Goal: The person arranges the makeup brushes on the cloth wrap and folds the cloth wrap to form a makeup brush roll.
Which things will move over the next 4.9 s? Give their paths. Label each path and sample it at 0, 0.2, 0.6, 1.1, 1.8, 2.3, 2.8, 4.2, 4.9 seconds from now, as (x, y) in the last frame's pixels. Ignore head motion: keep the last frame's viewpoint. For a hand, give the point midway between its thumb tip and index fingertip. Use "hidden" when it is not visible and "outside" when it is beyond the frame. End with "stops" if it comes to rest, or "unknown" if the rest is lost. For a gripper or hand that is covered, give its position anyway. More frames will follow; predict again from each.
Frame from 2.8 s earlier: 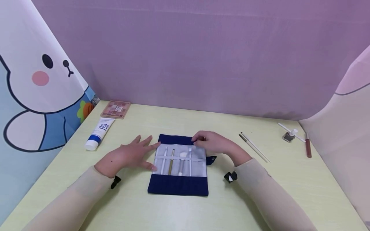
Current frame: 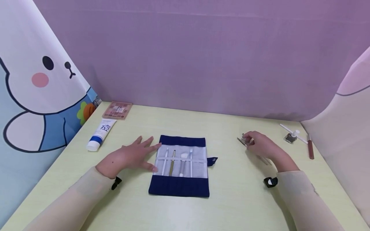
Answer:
beige makeup brush with dark tip: (246, 146) (246, 145) (246, 145) (245, 143) (232, 133) (212, 125) (200, 135) (196, 151) (196, 158)
right hand: (244, 142) (244, 143) (243, 143) (242, 140) (227, 129) (211, 119) (200, 127) (195, 139) (194, 150)

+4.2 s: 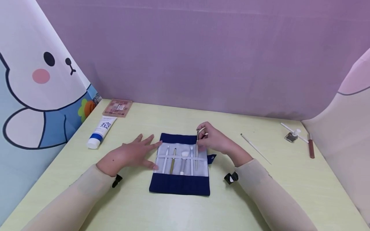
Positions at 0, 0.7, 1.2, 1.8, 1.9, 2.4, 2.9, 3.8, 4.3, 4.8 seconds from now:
beige makeup brush with dark tip: (197, 150) (197, 157) (197, 161) stops
thin white makeup brush with small dark tip: (256, 149) (256, 149) (256, 149) (256, 149) (256, 149) (256, 149) (256, 149) (256, 147) (256, 146) (248, 141)
right hand: (196, 137) (195, 149) (197, 150) (217, 129) (223, 127) (243, 126) (248, 135) (249, 141) (249, 142) (242, 136)

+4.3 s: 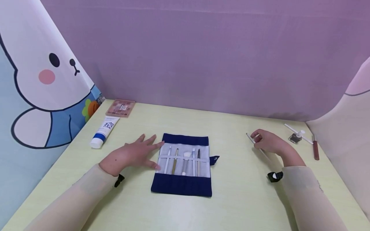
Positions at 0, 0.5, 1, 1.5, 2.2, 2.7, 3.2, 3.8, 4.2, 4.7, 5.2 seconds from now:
thin white makeup brush with small dark tip: (258, 147) (250, 141) (232, 131) (218, 123) (207, 134) (204, 140) (205, 146) (205, 155) (205, 160) stops
right hand: (252, 142) (244, 136) (229, 128) (218, 122) (207, 128) (203, 131) (203, 136) (203, 145) (203, 148) (204, 146) (207, 140)

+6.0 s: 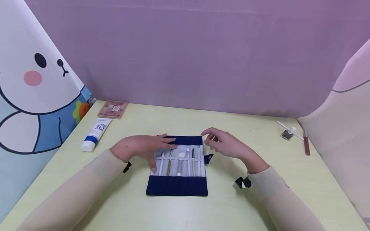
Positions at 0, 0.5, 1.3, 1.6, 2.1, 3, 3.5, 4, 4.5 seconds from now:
navy cloth brush wrap: (179, 165) (181, 164) (186, 157) (188, 155) (185, 152) (185, 148) stops
beige makeup brush with dark tip: (194, 162) (195, 160) (193, 142) (194, 145) (191, 142) (189, 138) (188, 136) stops
thin white makeup brush with small dark tip: (199, 162) (200, 160) (198, 140) (199, 143) (195, 139) (191, 134) (188, 132) stops
white makeup brush with grey tip: (188, 162) (189, 160) (189, 150) (189, 145) (188, 145) (188, 141) stops
left hand: (166, 160) (167, 159) (172, 154) (172, 154) (171, 154) (167, 154) (164, 161) (160, 167) (160, 166)
right hand: (203, 139) (201, 139) (185, 158) (180, 166) (175, 175) (189, 171) (199, 164) (204, 163) (205, 165)

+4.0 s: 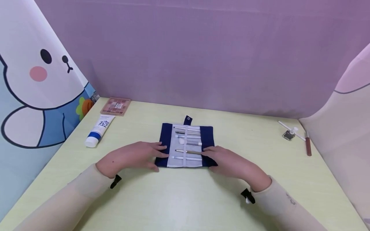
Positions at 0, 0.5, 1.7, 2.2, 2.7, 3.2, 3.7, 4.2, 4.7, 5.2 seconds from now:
left hand: (162, 164) (162, 163) (164, 145) (165, 138) (164, 140) (164, 141) (170, 139) (170, 146) (170, 150) (170, 150)
right hand: (205, 161) (206, 163) (207, 148) (206, 140) (205, 140) (205, 140) (204, 139) (202, 141) (202, 151) (203, 150)

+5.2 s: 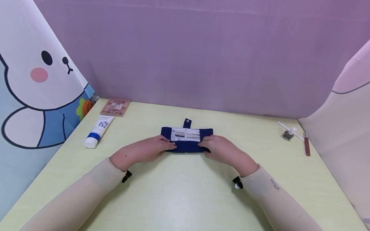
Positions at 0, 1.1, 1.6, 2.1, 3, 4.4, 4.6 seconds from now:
navy cloth brush wrap: (187, 141) (185, 158) (185, 156) stops
left hand: (169, 150) (166, 165) (167, 154) (167, 146) (175, 152) (178, 149) (178, 149)
right hand: (202, 151) (202, 164) (201, 157) (200, 148) (193, 144) (189, 147) (189, 148)

